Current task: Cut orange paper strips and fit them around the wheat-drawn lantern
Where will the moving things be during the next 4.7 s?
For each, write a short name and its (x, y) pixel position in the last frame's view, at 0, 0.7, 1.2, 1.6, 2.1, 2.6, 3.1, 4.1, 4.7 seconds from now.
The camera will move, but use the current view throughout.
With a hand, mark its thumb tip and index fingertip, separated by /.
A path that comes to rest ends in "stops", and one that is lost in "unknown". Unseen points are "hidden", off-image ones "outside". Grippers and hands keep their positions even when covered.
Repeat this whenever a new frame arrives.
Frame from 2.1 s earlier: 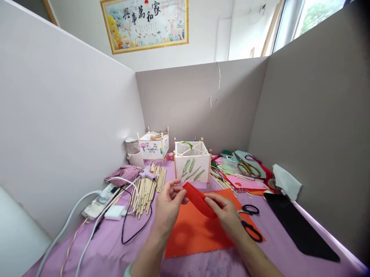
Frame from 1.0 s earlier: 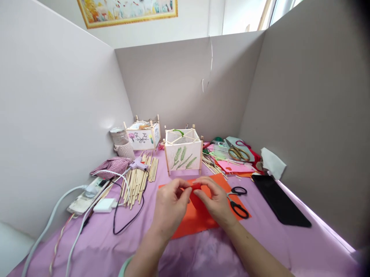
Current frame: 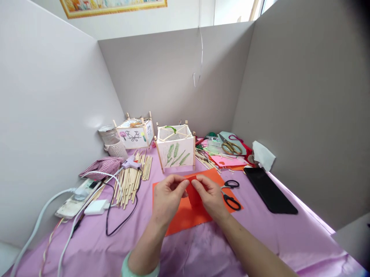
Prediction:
orange paper strip: (193, 194) (194, 194) (194, 194) (193, 194) (180, 181) (171, 180) stops
left hand: (189, 180)/(188, 183) (189, 182)/(187, 181) (188, 181)/(186, 181) (187, 180)/(187, 176) (168, 169)/(170, 171) (150, 176)/(150, 176) (152, 178)/(152, 179) (146, 179)/(145, 181) (148, 180)/(147, 181)
right hand: (193, 181)/(191, 186) (194, 180)/(193, 187) (194, 180)/(193, 187) (193, 181)/(190, 185) (188, 183)/(188, 189) (190, 179)/(190, 179) (192, 176)/(193, 174) (190, 180)/(192, 177) (195, 175)/(197, 179)

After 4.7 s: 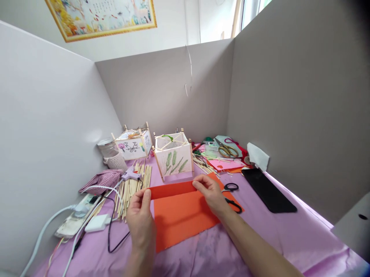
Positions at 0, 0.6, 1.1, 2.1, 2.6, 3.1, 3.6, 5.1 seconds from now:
orange paper strip: (171, 189) (178, 157) (174, 153) stops
left hand: (149, 190)/(148, 191) (159, 160)/(159, 160) (157, 156)/(156, 157) stops
right hand: (194, 181)/(196, 185) (195, 154)/(195, 153) (190, 150)/(191, 150) stops

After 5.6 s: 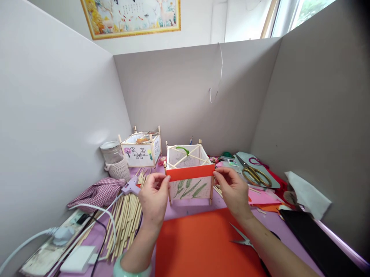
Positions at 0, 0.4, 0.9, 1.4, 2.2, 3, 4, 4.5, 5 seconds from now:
orange paper strip: (190, 172) (191, 175) (187, 214) (183, 217) (173, 217) (171, 217) (188, 223) (192, 223) (189, 221)
black-handled scissors: (247, 242) (247, 242) (247, 242) (266, 259) outside outside (232, 271) (236, 272) (244, 246)
left hand: (168, 176)/(166, 177) (167, 179)/(164, 180) (199, 216)/(199, 230) (197, 220)/(199, 233) (181, 215)/(185, 220) (179, 215)/(184, 218) (201, 225)/(202, 233) (205, 226)/(205, 234) (201, 226)/(199, 229)
right hand: (216, 172)/(216, 171) (217, 174)/(217, 172) (227, 228)/(222, 220) outside/(262, 253) (238, 275)/(217, 269) outside (244, 268)/(217, 260) (242, 272)/(222, 259) (237, 254)/(235, 236)

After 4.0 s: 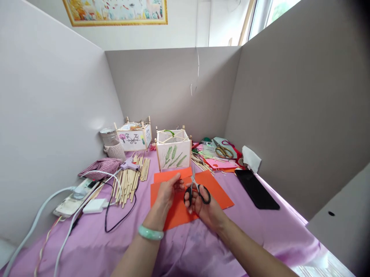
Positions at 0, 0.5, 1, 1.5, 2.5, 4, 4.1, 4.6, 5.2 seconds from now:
orange paper strip: (172, 175) (175, 174) (173, 173) (174, 174) (183, 175) (182, 175) (184, 175) (200, 177) (185, 202)
black-handled scissors: (195, 189) (198, 191) (205, 183) (207, 193) (203, 192) stops
left hand: (180, 174)/(181, 180) (182, 174)/(183, 181) (180, 173)/(180, 178) (181, 174)/(181, 179) (177, 172)/(176, 184) (171, 171)/(171, 182) (172, 171)/(172, 179) (187, 184)/(185, 187) (185, 178)/(186, 183)
right hand: (200, 184)/(188, 186) (199, 186)/(191, 187) (200, 184)/(201, 180) (213, 197)/(208, 194) (197, 175)/(199, 179) (199, 176)/(202, 179) (202, 174)/(204, 177) (214, 167)/(214, 171) (189, 186)/(195, 190)

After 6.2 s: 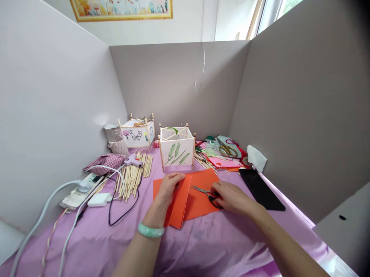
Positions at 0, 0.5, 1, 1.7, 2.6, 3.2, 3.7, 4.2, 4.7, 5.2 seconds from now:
black-handled scissors: (210, 195) (225, 198) (213, 191) stops
right hand: (219, 198)/(215, 196) (220, 203)/(211, 186) (218, 200)/(204, 188) stops

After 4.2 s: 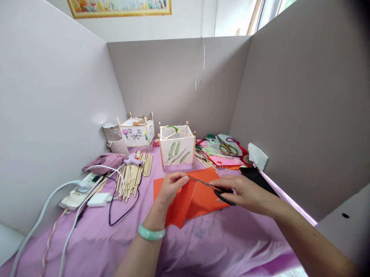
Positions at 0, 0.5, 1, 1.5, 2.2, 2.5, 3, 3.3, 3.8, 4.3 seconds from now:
right hand: (219, 195)/(206, 188) (220, 194)/(207, 188) (221, 193)/(207, 188) (221, 193)/(207, 188) (219, 191)/(206, 186) (219, 191)/(206, 185) (219, 191)/(206, 185) (218, 190)/(206, 185) (218, 190)/(206, 186) (220, 190)/(214, 185)

